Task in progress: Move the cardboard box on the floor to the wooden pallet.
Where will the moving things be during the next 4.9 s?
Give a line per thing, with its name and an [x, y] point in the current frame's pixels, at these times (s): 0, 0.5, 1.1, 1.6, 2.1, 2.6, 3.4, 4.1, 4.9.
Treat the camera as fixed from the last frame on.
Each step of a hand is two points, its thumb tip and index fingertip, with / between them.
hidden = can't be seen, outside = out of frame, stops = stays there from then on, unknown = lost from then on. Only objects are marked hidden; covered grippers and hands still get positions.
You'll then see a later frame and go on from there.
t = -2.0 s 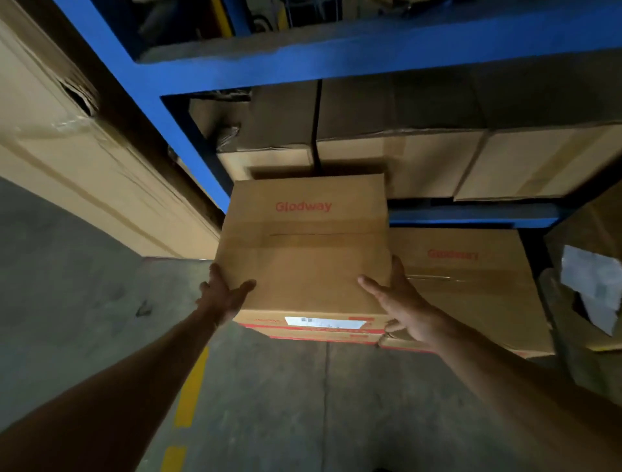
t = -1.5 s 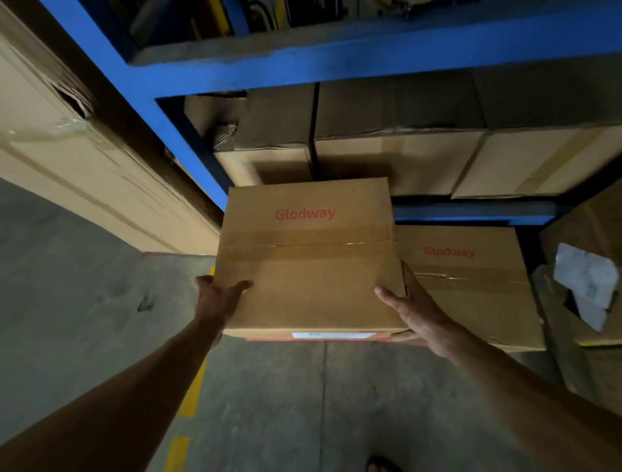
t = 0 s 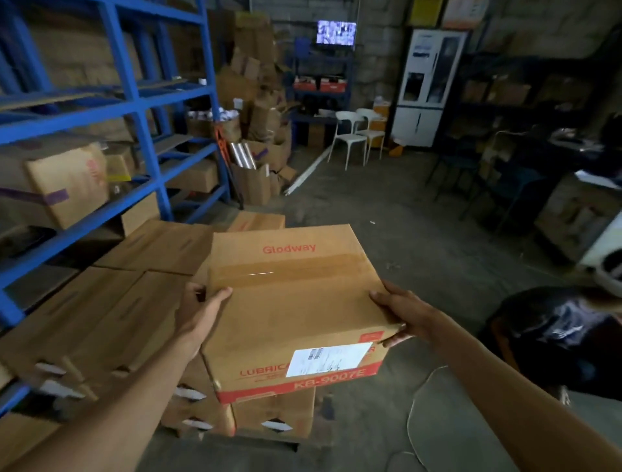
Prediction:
Glodway cardboard box with white label: [294, 307] [378, 245] [362, 222] [346, 209] [319, 222] [308, 234] [301, 231] stops
left hand: [230, 287]/[213, 295] [339, 239]/[322, 244] [336, 221]/[324, 224] [333, 218]/[320, 223] [317, 232]/[309, 240] [310, 243]/[305, 251] [321, 228]/[313, 239] [343, 268]/[337, 281] [225, 447]/[211, 469]
right hand: [371, 292]/[369, 286] [433, 235]/[433, 230] [395, 215]/[397, 212] [370, 200]/[368, 196] [334, 209]/[329, 208] [322, 221]/[314, 220] [316, 210]/[302, 208] [315, 234]/[289, 235] [209, 354]/[172, 359]

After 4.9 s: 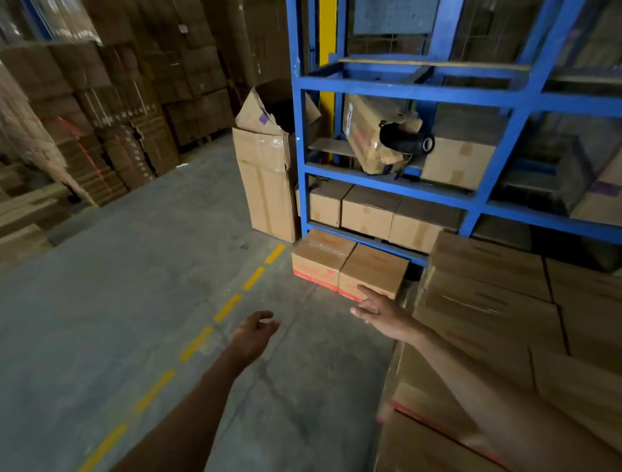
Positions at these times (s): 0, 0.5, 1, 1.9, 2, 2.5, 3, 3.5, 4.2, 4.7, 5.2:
Glodway cardboard box with creased edge: [373, 272] [373, 272] [373, 272] [373, 272] [374, 268] [374, 268] [382, 245] [364, 210] [390, 266] [527, 444] outside
left hand: [277, 323]/[274, 319] [268, 266]/[266, 265] [306, 242]/[305, 243] [355, 266]/[347, 268] [356, 268]/[348, 266] [358, 263]/[347, 265] [361, 235]/[352, 235] [350, 195]/[342, 198] [408, 229]/[407, 238] [520, 383]/[500, 360] outside
right hand: [349, 310]/[354, 286] [321, 247]/[334, 241] [344, 227]/[358, 240] [384, 277]/[396, 281] [384, 281]/[396, 283] [388, 283]/[397, 285] [399, 261]/[409, 263] [388, 229]/[404, 234] [411, 323]/[435, 341] outside outside

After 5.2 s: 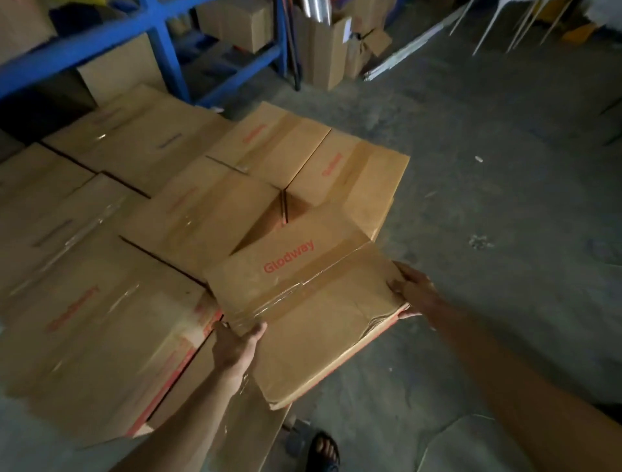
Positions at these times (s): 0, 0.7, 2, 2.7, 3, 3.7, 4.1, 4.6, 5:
Glodway cardboard box with creased edge: [309, 297] [288, 265] [319, 236] stops
left hand: [267, 320]/[239, 323] [288, 308]/[260, 302] outside outside outside outside outside outside unknown
right hand: [388, 282]/[387, 263] [346, 268]/[357, 250] outside outside outside outside outside outside outside

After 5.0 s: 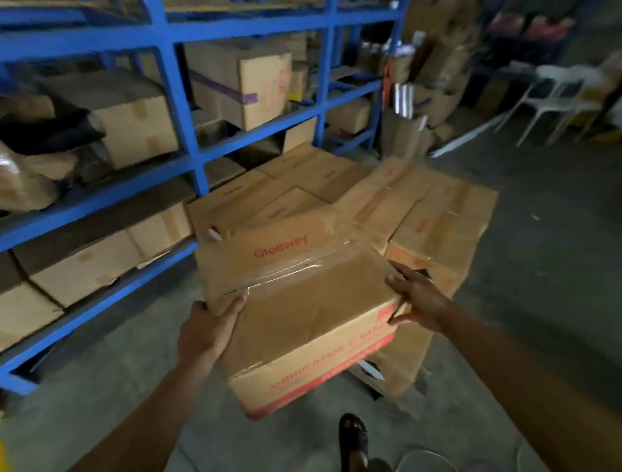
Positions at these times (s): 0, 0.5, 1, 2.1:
Glodway cardboard box with shiny clear tape: [299, 307] [423, 294] [433, 293] [396, 305]
left hand: [242, 292]/[215, 310] [417, 283]/[377, 294] [443, 300]/[402, 303] [397, 336]/[386, 345]
right hand: [386, 276]/[383, 263] [516, 283]/[516, 271] [514, 279]/[507, 266] [456, 303]/[456, 291]

